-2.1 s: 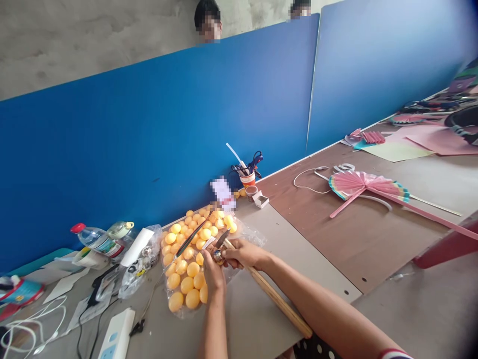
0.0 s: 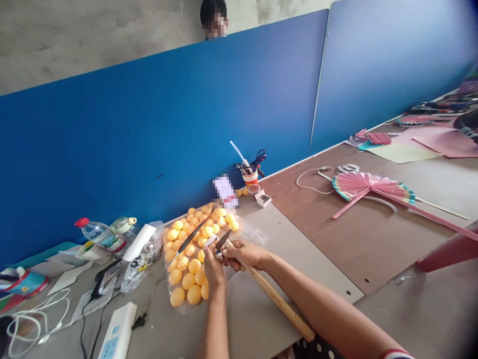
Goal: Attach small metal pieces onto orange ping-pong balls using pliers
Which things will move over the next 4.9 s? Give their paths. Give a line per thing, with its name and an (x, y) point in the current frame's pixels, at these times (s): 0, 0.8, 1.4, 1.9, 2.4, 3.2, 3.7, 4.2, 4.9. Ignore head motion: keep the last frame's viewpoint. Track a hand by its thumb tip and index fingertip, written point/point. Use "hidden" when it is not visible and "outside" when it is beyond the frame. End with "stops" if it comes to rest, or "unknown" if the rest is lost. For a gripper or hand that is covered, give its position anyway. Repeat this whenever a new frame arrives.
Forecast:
wooden-handled hammer: (264, 285) (267, 280) (267, 279) (269, 282) (270, 277) (265, 272) (271, 279) stops
right hand: (220, 249)/(231, 260) (220, 250)/(229, 259) (223, 244)/(230, 254) (219, 253)/(232, 262) (224, 244)/(230, 253) (238, 243)/(237, 237) (231, 256)/(229, 253) (230, 256)/(229, 254) (226, 256)/(226, 255)

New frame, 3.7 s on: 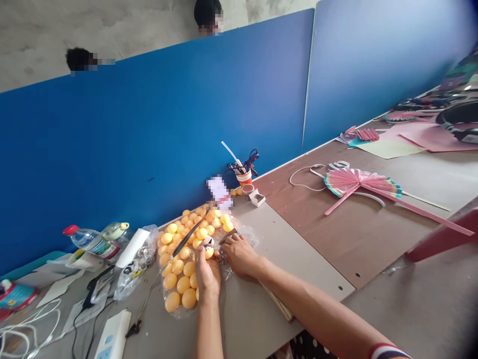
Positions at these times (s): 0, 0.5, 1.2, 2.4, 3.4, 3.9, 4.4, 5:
right hand: (227, 257)/(224, 254) (226, 257)/(225, 255) (222, 258)/(221, 257) (224, 266)/(223, 260) (221, 243)/(226, 245) (222, 248)/(221, 247) (226, 250)/(220, 250) (226, 267)/(224, 271)

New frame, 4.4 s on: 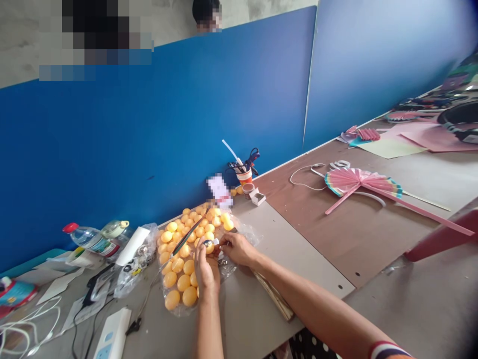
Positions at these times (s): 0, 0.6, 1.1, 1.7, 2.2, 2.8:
right hand: (226, 248)/(220, 249) (226, 265)/(224, 269) (220, 247)/(223, 248) (216, 238)/(225, 245) (220, 230)/(228, 238) (221, 236)/(222, 237)

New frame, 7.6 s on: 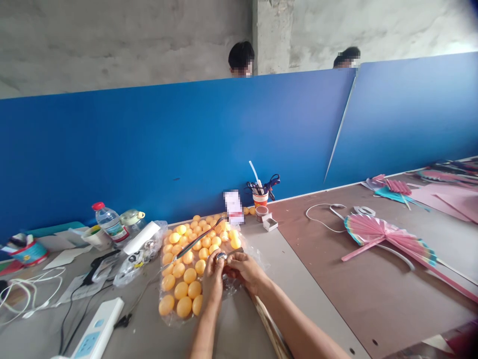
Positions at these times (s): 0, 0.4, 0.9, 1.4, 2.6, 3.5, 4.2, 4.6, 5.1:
right hand: (223, 261)/(229, 264) (224, 263)/(229, 266) (224, 262)/(228, 266) (224, 262)/(229, 266) (223, 263)/(229, 266) (221, 263)/(228, 267) (224, 263)/(230, 264) (226, 258)/(230, 262) (235, 259)/(234, 261)

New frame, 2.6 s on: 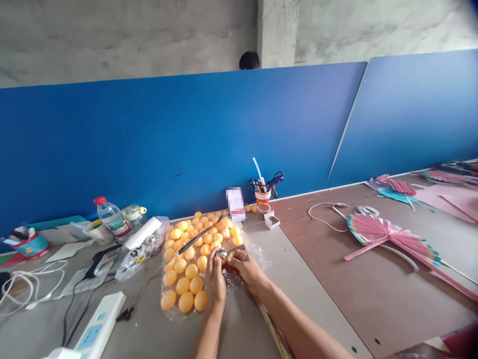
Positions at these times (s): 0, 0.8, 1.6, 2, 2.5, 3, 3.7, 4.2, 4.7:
wooden-handled hammer: (261, 306) (261, 306) (261, 306) (261, 306) (261, 306) (260, 305) (249, 301) (252, 297) (252, 297)
right hand: (224, 259)/(230, 263) (222, 260)/(229, 263) (226, 260)/(231, 261) (227, 255)/(231, 259) (237, 256)/(235, 258) (242, 263)/(240, 258) (230, 260)/(228, 259) stops

